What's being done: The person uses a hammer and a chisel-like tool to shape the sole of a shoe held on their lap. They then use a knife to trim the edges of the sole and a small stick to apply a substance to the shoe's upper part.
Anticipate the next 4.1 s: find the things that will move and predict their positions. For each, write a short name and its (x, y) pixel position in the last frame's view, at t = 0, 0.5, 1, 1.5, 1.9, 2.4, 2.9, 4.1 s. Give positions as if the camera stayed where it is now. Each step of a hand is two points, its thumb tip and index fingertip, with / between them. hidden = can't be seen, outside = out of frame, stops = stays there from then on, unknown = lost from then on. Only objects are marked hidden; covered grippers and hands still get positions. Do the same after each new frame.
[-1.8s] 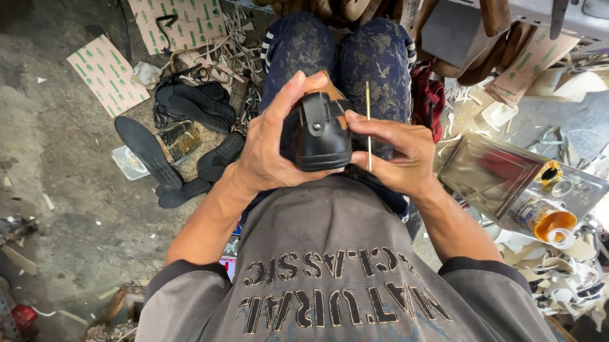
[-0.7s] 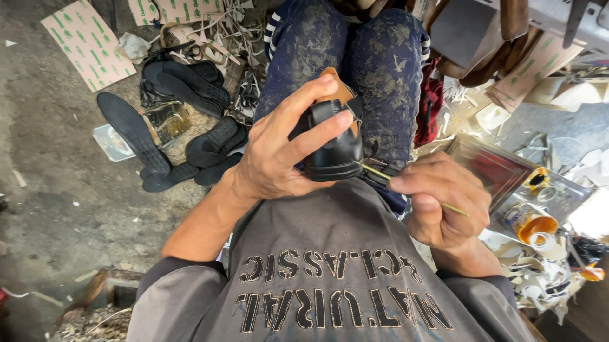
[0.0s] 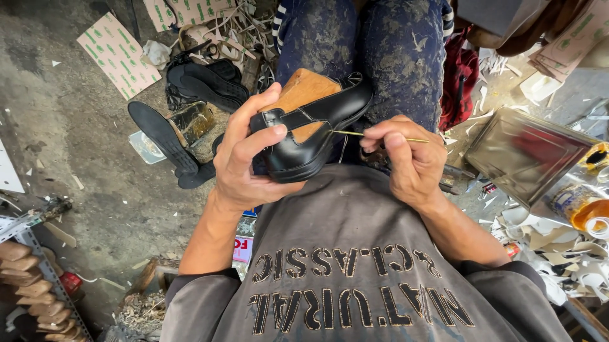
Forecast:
black leather shoe on wooden last: (312, 119) (345, 90) (344, 83) (352, 84) (349, 84) (352, 84) (355, 81) (370, 77)
black rubber sole: (322, 160) (350, 115) (351, 106) (360, 105) (358, 105) (359, 106) (361, 106) (372, 105)
thin yellowish stick: (379, 136) (422, 61) (417, 62) (359, 127) (429, 116) (456, 109) (497, 90) (517, 74)
left hand: (313, 170)/(280, 130) (313, 133)/(289, 97) (311, 122)/(359, 110) (319, 122)/(361, 108) (300, 122)/(357, 109) (293, 119)/(356, 109) (282, 124)/(357, 111) (317, 113)/(362, 110)
right hand: (398, 132)/(372, 131) (387, 108)/(400, 62) (385, 105)/(399, 58) (364, 131)/(351, 125) (435, 119)/(415, 117) (463, 109)/(438, 107) (507, 91)/(473, 86) (532, 69)/(499, 62)

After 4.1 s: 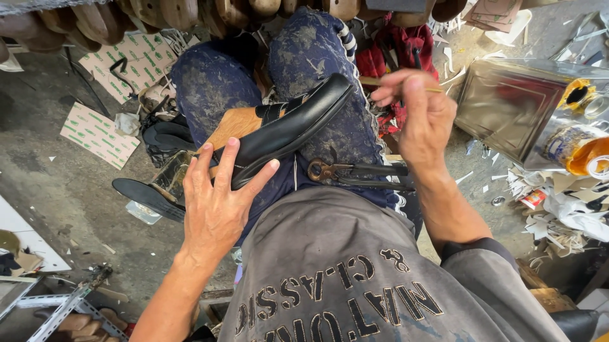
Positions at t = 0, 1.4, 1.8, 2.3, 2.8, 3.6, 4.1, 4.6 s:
black leather shoe on wooden last: (274, 125) (235, 233) (233, 234) (228, 231) (225, 224) (220, 203) (240, 160) (241, 157)
black rubber sole: (285, 150) (263, 270) (258, 270) (249, 269) (261, 249) (239, 235) (257, 182) (257, 177)
thin yellowish stick: (404, 85) (356, 312) (336, 308) (318, 293) (312, 274) (299, 159) (268, 141) (265, 215)
left hand: (238, 173)/(274, 161) (303, 245)/(192, 230) (296, 250)/(193, 226) (277, 250)/(164, 235) (261, 255)/(145, 253) (197, 277)/(166, 243) (212, 204)/(232, 198) (222, 206)/(244, 196)
right hand: (413, 80)/(387, 77) (361, 337)/(338, 289) (332, 339)/(327, 281) (324, 318)/(309, 273) (319, 291)/(301, 262) (283, 205)/(277, 155) (274, 166)/(245, 143) (259, 219)/(248, 202)

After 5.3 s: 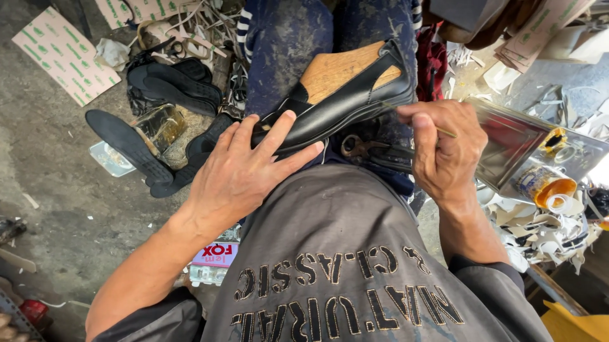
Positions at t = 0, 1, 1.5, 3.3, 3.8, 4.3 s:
black leather shoe on wooden last: (335, 98) (349, 96) (350, 97) (405, 65) outside (405, 105)
black rubber sole: (346, 122) (354, 124) (354, 127) (397, 104) (436, 78) (454, 137)
thin yellowish stick: (423, 123) (428, 86) (427, 135) hidden hidden hidden
metal pincers with black handles: (412, 173) (412, 173) (412, 173) (412, 173) (419, 170) (454, 224)
left hand: (255, 146)/(316, 142) (267, 144)/(314, 149) (272, 144)/(322, 149) (346, 111)/(270, 10) (436, 21)/outside (444, 154)/(438, 51)
right hand: (421, 114)/(400, 112) (404, 122)/(418, 81) (431, 139)/(412, 129) unknown

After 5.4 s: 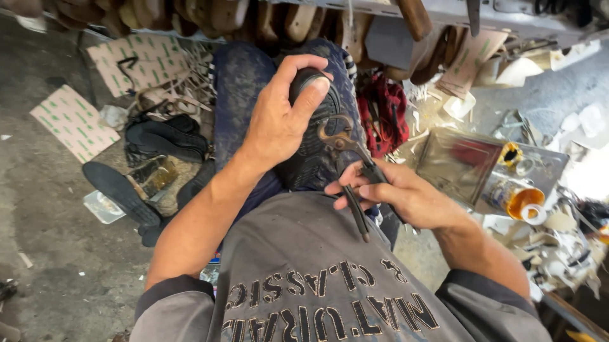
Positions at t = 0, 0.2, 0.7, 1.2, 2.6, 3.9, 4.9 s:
black leather shoe on wooden last: (301, 85) (319, 92) (344, 100) (295, 116) (291, 101) stops
black rubber sole: (312, 133) (323, 139) (350, 110) (296, 118) (289, 107) stops
metal pincers with black handles: (350, 166) (369, 168) (384, 168) (351, 141) (345, 184) stops
left hand: (322, 80)/(324, 65) (342, 92)/(341, 75) (363, 101)/(358, 85) (296, 54)/(307, 50) (286, 100)/(284, 103) (297, 122)/(295, 127) (281, 102)/(244, 78)
right hand: (361, 188)/(348, 185) (381, 191)/(359, 189) (394, 188)/(380, 196) (360, 169)/(356, 168) (342, 151)/(336, 129) (366, 78)/(373, 54) (351, 103)/(350, 104)

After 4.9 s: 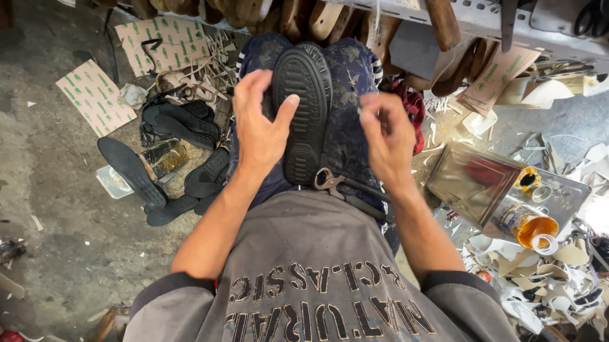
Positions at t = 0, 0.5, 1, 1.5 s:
black leather shoe on wooden last: (308, 105) (296, 109) (250, 152) (302, 119)
black rubber sole: (302, 116) (343, 207) (333, 183) (333, 183)
left hand: (296, 98)/(262, 70) (329, 213)/(329, 187) (283, 186)/(182, 134) (281, 151)/(265, 123)
right hand: (367, 108)/(366, 108) (292, 81)/(295, 83) (407, 97)/(393, 90) (368, 115)/(377, 110)

